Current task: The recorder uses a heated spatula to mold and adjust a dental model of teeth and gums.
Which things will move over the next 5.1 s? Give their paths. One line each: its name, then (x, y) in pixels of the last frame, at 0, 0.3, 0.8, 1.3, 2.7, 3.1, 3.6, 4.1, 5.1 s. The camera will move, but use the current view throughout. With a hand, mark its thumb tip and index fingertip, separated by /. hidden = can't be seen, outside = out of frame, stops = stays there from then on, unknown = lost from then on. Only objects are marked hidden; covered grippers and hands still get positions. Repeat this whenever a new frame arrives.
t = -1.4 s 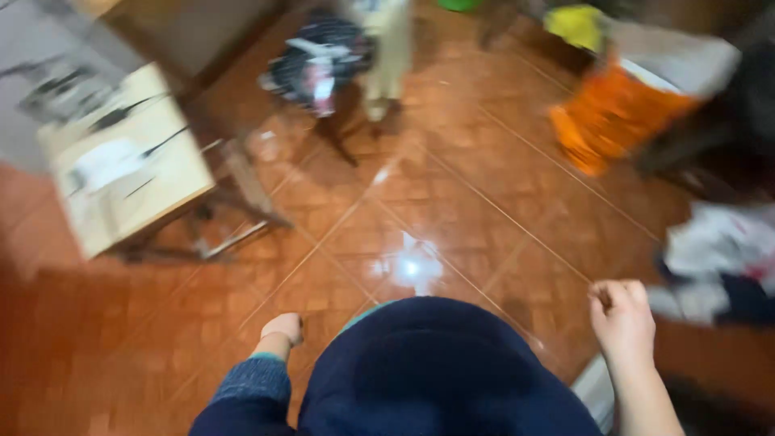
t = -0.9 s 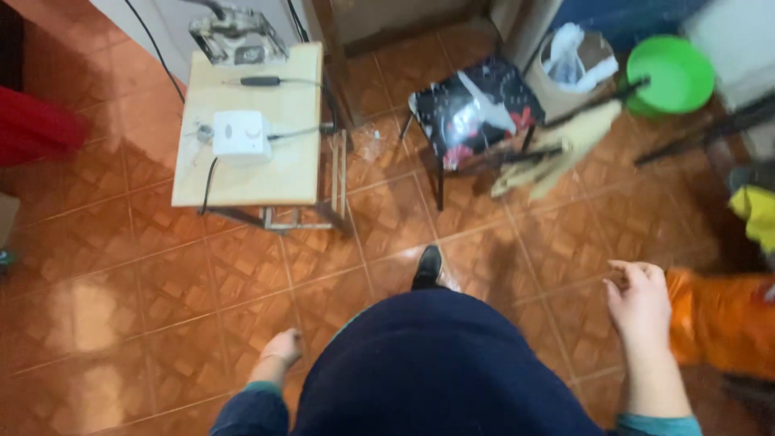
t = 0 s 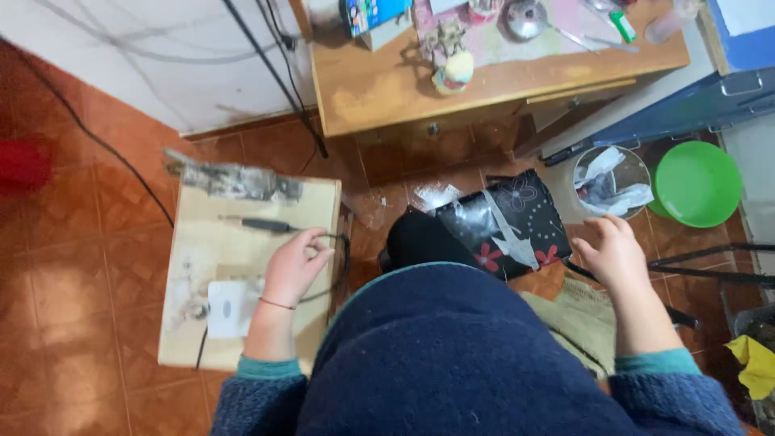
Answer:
dental model on metal articulator: (453, 70) (453, 70) (456, 68) (460, 64) (442, 58) (459, 67) (457, 68) (450, 65) (455, 60)
left hand: (330, 253)/(324, 233) (354, 195)/(347, 176) (461, 85)/(452, 43) (479, 79)/(471, 42) (462, 72)/(435, 36) (477, 83)/(452, 41) (475, 82)/(449, 36) (449, 51)/(438, 26) (455, 33)/(455, 28)
right hand: (576, 239)/(591, 217) (570, 154)/(577, 136) (548, 66)/(546, 56) (559, 70)/(556, 64) (488, 118)/(482, 74) (613, 96)/(619, 86) (475, 97)/(477, 38) (472, 94)/(474, 31) (464, 73)/(459, 25)

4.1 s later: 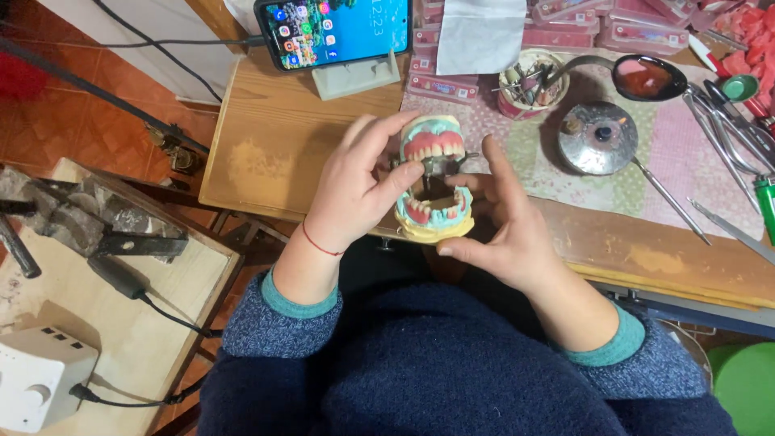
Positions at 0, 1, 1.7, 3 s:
left hand: (420, 166)/(414, 114) (434, 141)/(428, 136) (425, 151)/(425, 139) (427, 188)/(451, 98)
right hand: (446, 249)/(493, 139) (437, 214)/(464, 121) (438, 216)/(465, 122) (714, 220)/(702, 211)

